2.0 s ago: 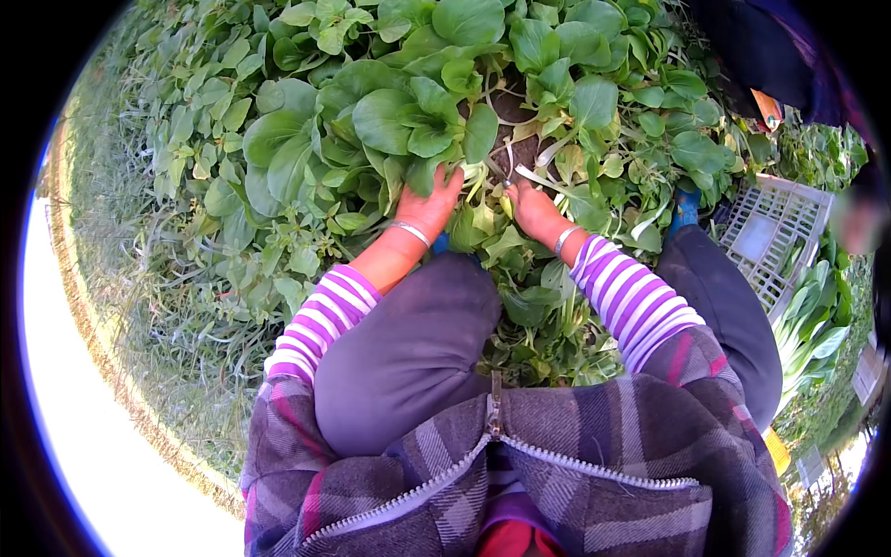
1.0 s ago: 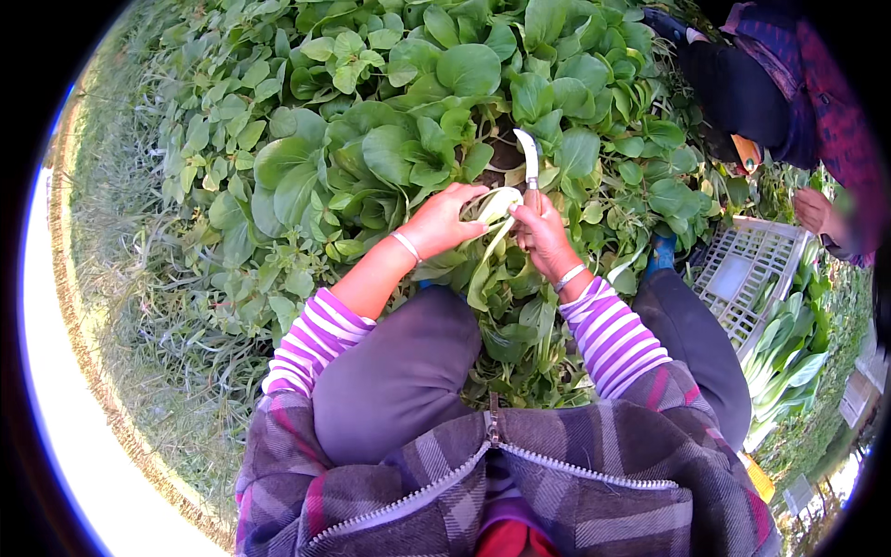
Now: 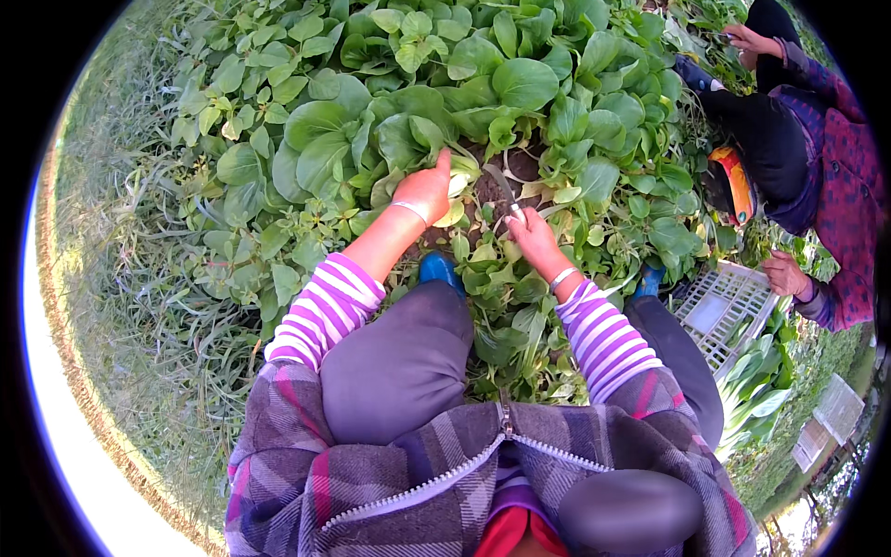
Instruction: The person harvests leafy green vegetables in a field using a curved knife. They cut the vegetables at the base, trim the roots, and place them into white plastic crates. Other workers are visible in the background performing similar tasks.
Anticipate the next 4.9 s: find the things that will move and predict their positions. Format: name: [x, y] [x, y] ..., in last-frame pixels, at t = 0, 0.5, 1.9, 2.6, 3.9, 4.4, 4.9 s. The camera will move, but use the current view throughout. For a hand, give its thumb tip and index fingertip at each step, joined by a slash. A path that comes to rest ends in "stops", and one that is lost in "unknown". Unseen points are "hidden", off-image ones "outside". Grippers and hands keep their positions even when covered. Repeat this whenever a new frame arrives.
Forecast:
curved knife with wooden handle: [507, 198] [484, 189] [546, 164] [577, 156] [545, 157] [564, 170] [487, 174]
bunch of bok choy: [445, 188] [440, 183] [441, 190] [458, 180] [482, 230] [488, 244] [462, 221]
left hand: [436, 194]/[442, 151] [424, 200]/[425, 165] [445, 212]/[444, 174] [456, 215]/[447, 168] [489, 251]/[514, 203] [487, 267]/[511, 214] [460, 242]/[478, 178]
right hand: [506, 219]/[512, 221] [477, 206]/[479, 209] [521, 195]/[524, 189] [544, 193]/[565, 189] [514, 212]/[526, 186] [540, 204]/[536, 205] [492, 217]/[494, 205]

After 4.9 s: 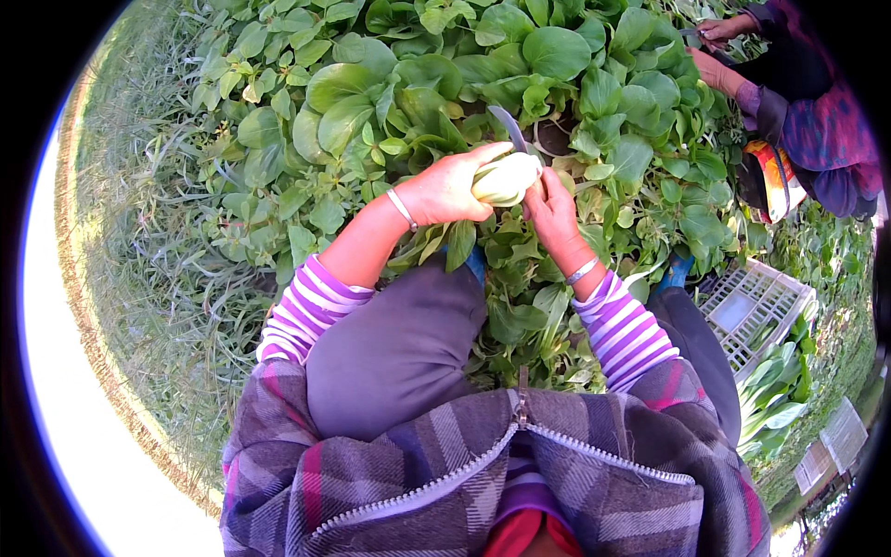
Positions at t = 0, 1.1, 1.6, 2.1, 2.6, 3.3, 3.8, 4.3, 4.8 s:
curved knife with wooden handle: [519, 143] [487, 184] [492, 195] [633, 143] [768, 234] [797, 411] [815, 405] [787, 445] [759, 440]
bunch of bok choy: [490, 188] [423, 204] [418, 204] [491, 159] [597, 180] [619, 408] [651, 437] [665, 388] [630, 363]
left hand: [487, 209]/[510, 145] [406, 225]/[407, 181] [412, 237]/[419, 199] [456, 211]/[484, 150] [512, 269]/[606, 197] [561, 524]/[659, 449] [604, 517]/[681, 468] [615, 446]/[700, 409] [606, 453]/[674, 371]
right hand: [523, 188]/[525, 176] [487, 200]/[497, 196] [494, 211]/[506, 208] [603, 167]/[616, 184] [704, 292]/[731, 257] [754, 464]/[774, 378] [762, 431]/[778, 390] [697, 470]/[755, 422] [681, 484]/[729, 419]

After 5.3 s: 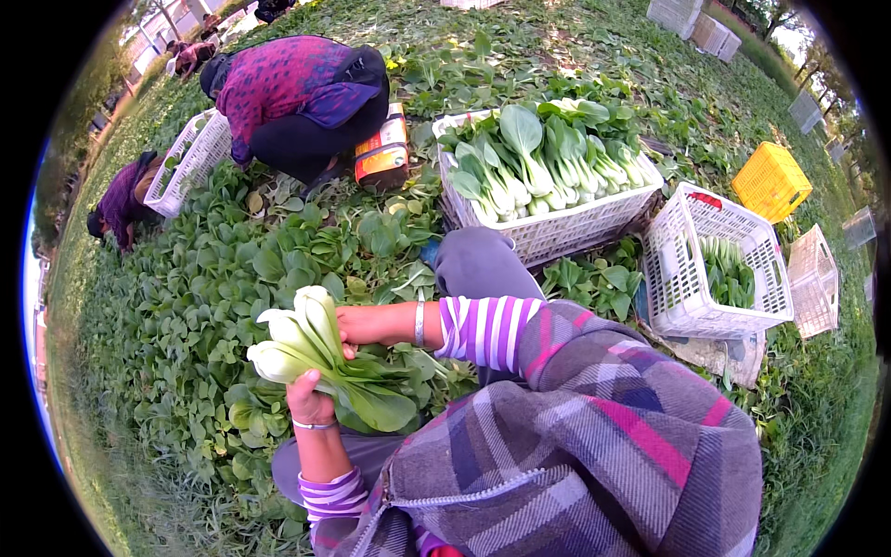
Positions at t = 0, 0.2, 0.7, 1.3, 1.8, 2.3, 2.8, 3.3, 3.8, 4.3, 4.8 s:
curved knife with wooden handle: [276, 265] [270, 261] [255, 250] [288, 252] [307, 292] [318, 315] [305, 304] [295, 334] [225, 407] [322, 392] [320, 365]
bunch of bok choy: [323, 359] [300, 341] [318, 241] [599, 137] [615, 172] [602, 164] [592, 149] [564, 152] hidden hidden hidden
left hand: [313, 373]/[321, 325] [299, 341]/[284, 305] [330, 235]/[292, 211] [319, 248]/[305, 232] [325, 292]/[313, 284] [331, 305]/[322, 301] [335, 312]/[320, 306] [353, 353]/[326, 329] [273, 420]/[263, 384] [322, 419]/[319, 409] [306, 403]/[286, 390]
right hand: [315, 333]/[327, 350] [313, 295]/[302, 292] [326, 259]/[332, 184] [607, 151]/[607, 109] [624, 167]/[609, 170] [607, 148]/[600, 132] [600, 179]/[604, 165] [558, 120]/[557, 105] [248, 388]/[248, 392] [327, 398]/[335, 394] [323, 371]/[329, 370]

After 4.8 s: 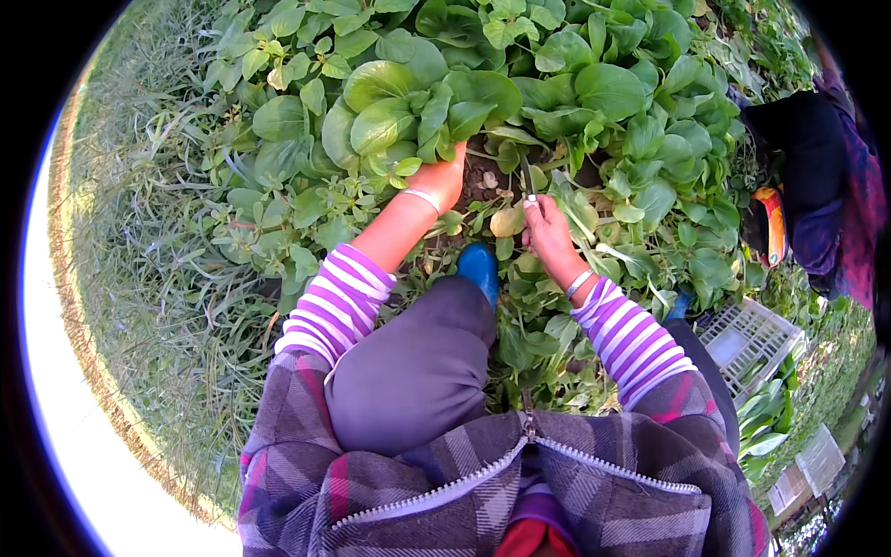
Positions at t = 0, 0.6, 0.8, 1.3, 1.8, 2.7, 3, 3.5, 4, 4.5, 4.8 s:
curved knife with wooden handle: [529, 189] [466, 169] [453, 175] [538, 153] [499, 148] [444, 142] [438, 147] [438, 149] [485, 138] [547, 128] [709, 149]
bunch of bok choy: [462, 118] [414, 147] [413, 151] [450, 182] [460, 167] [370, 136] [363, 138] [365, 141] [369, 145] [440, 152] [613, 285]
left hand: [453, 171]/[462, 131] [422, 172]/[418, 142] [421, 175]/[418, 149] [496, 248]/[500, 179] [466, 194]/[480, 150] [387, 163]/[371, 129] [386, 173]/[369, 141] [396, 177]/[377, 146] [400, 176]/[382, 150] [442, 170]/[429, 136] [551, 194]/[563, 138]
right hand: [524, 203]/[524, 202] [465, 182]/[464, 188] [451, 182]/[454, 188] [513, 183]/[522, 175] [467, 195]/[469, 187] [439, 158]/[446, 166] [426, 168]/[431, 167] [433, 165]/[441, 175] [433, 165]/[438, 172] [523, 158]/[522, 159] [664, 184]/[671, 147]

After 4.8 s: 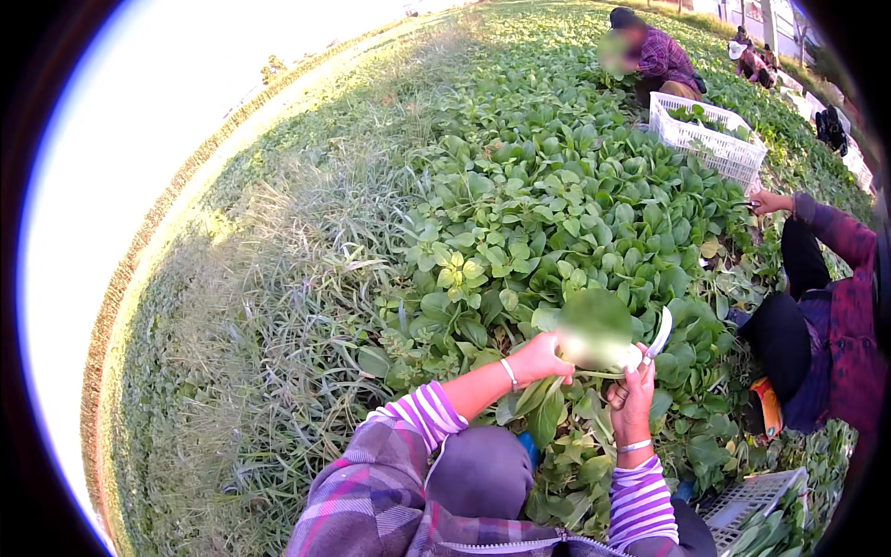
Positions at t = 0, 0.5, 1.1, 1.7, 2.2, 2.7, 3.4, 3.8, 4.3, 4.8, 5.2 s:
curved knife with wooden handle: [657, 344] [709, 386] [713, 431] [629, 416] hidden hidden [642, 482] [626, 485] [644, 502] [657, 512] [673, 489]
bunch of bok choy: [578, 362] [641, 423] [631, 483] [595, 516] [605, 522] outside hidden hidden hidden hidden hidden
left hand: [573, 371]/[583, 348] [634, 440]/[676, 384] [637, 493]/[672, 434] [609, 505]/[642, 481] [640, 476]/[650, 469] [650, 525]/[666, 515] [664, 464]/[658, 477] [650, 467]/[643, 473] [665, 489]/[655, 489] [677, 507]/[664, 500] [653, 547]/[673, 516]
right hand: [630, 366]/[640, 350] [664, 427]/[685, 403] [663, 459]/[685, 442] [615, 455]/[610, 473] [639, 534]/[648, 531] outside unknown

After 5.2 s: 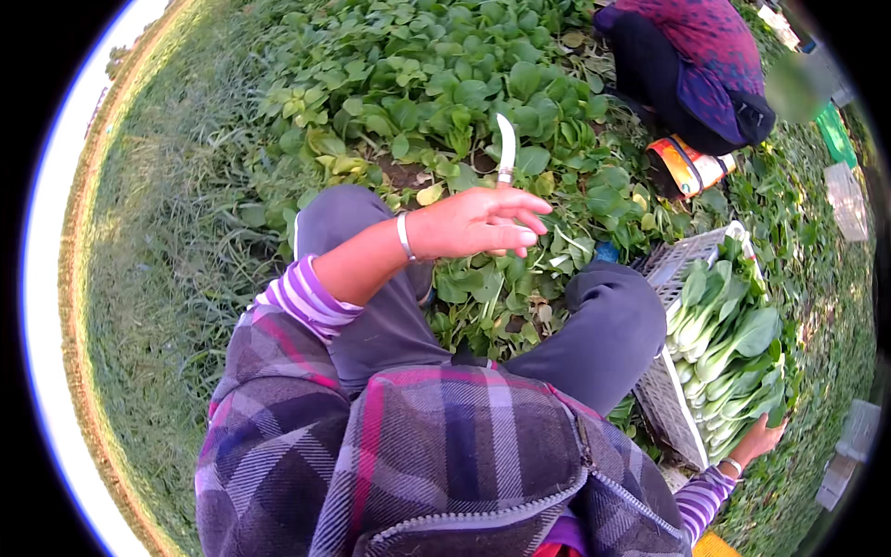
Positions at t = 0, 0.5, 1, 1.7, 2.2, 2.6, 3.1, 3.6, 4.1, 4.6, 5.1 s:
curved knife with wooden handle: [505, 167] [353, 118] [378, 168] [377, 187] [377, 199] [379, 152] [366, 179] [353, 186] [347, 194] [401, 120] [470, 89]
bunch of bok choy: hidden [335, 172] [335, 172] [338, 196] [338, 198] [359, 182] [338, 168] [316, 188] [318, 193] [342, 159] [392, 136]
left hand: [518, 239]/[538, 212] [374, 231]/[406, 182] [353, 154]/[356, 151] [342, 198]/[342, 195] [340, 202]/[340, 197] [357, 190]/[356, 176] [338, 178]/[332, 162] [316, 200]/[306, 190] [319, 208]/[309, 202] [347, 175]/[343, 164] [396, 157]/[407, 135]
right hand: [763, 403]/[781, 404] [376, 147]/[369, 156] [380, 176]/[385, 184] [378, 192]/[389, 198] [381, 204]/[390, 203] [372, 168]/[378, 171] [364, 187]/[374, 191] [352, 189]/[364, 194] [347, 198]/[359, 201] [391, 149]/[398, 140] [443, 129]/[462, 108]

